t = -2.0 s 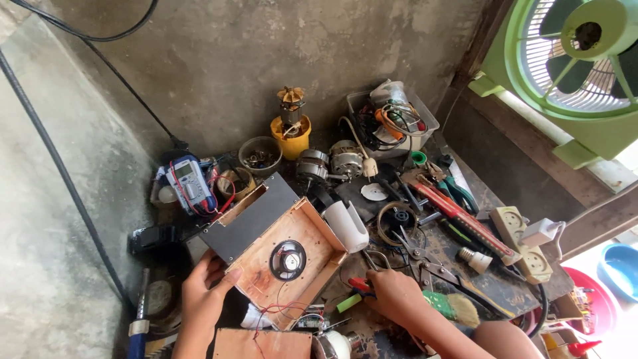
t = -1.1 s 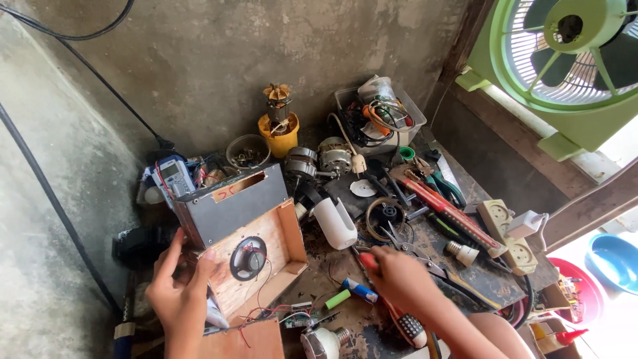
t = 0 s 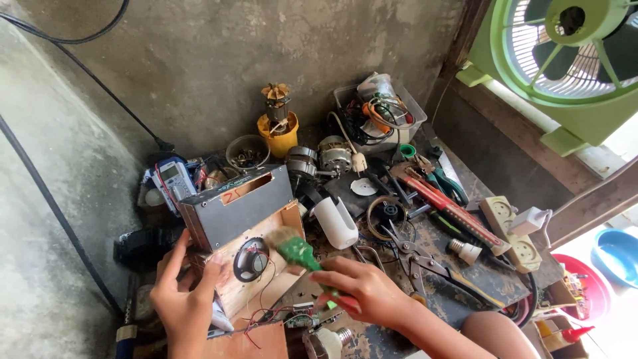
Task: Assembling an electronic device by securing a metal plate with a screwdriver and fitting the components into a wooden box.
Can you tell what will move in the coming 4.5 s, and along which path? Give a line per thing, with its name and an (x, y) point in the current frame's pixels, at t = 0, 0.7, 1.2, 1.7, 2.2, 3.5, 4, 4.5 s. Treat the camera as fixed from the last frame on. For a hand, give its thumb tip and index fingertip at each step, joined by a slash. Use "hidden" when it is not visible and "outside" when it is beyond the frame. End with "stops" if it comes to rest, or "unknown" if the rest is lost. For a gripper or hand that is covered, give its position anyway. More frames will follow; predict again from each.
wooden speaker box with black panel: (244, 244) (253, 244) (260, 244) (263, 245) (260, 245) (253, 246) stops
green paintbrush with red handle tip: (309, 265) (317, 273) (313, 267) (302, 281) (310, 277) (309, 287) (309, 286) (291, 301)
left hand: (217, 264)/(192, 233) (230, 269)/(201, 235) (234, 272)/(207, 234) (238, 277)/(211, 237) (233, 277)/(205, 238) (223, 281)/(197, 244) stops
right hand: (321, 297)/(313, 278) (328, 299)/(314, 286) (325, 292)/(311, 281) (319, 303)/(306, 293) (331, 295)/(313, 285) (334, 299)/(313, 296) (323, 310)/(311, 298) (328, 313)/(303, 310)

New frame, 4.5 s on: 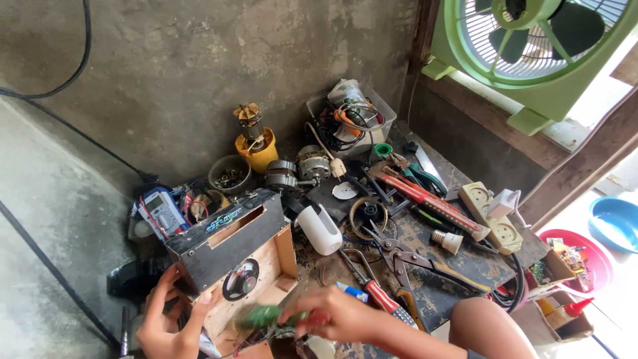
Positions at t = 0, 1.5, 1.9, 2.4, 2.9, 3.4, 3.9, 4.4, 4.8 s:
wooden speaker box with black panel: (234, 267) (237, 274) (239, 280) (238, 271) (237, 269) (236, 267) (241, 264) stops
green paintbrush with red handle tip: (276, 316) (267, 325) (266, 325) (267, 318) (266, 324) (265, 328) (264, 329) (278, 310) (280, 314)
left hand: (208, 306)/(179, 272) (210, 322)/(182, 283) (208, 324)/(182, 287) (209, 316)/(185, 283) unknown
right hand: (313, 324)/(287, 324) (291, 337)/(272, 325) (287, 341)/(273, 328) (288, 342)/(273, 332) (284, 283)/(280, 285) (294, 328)/(287, 330) (309, 330)/(283, 330) (313, 318)/(289, 311) (300, 329)/(288, 321)

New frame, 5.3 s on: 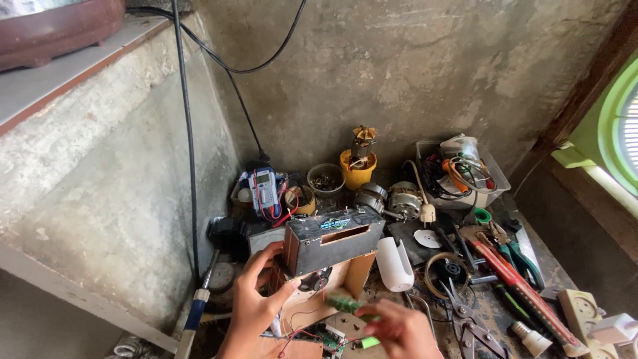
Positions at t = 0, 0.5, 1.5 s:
green paintbrush with red handle tip: (357, 310) (353, 308) (347, 322)

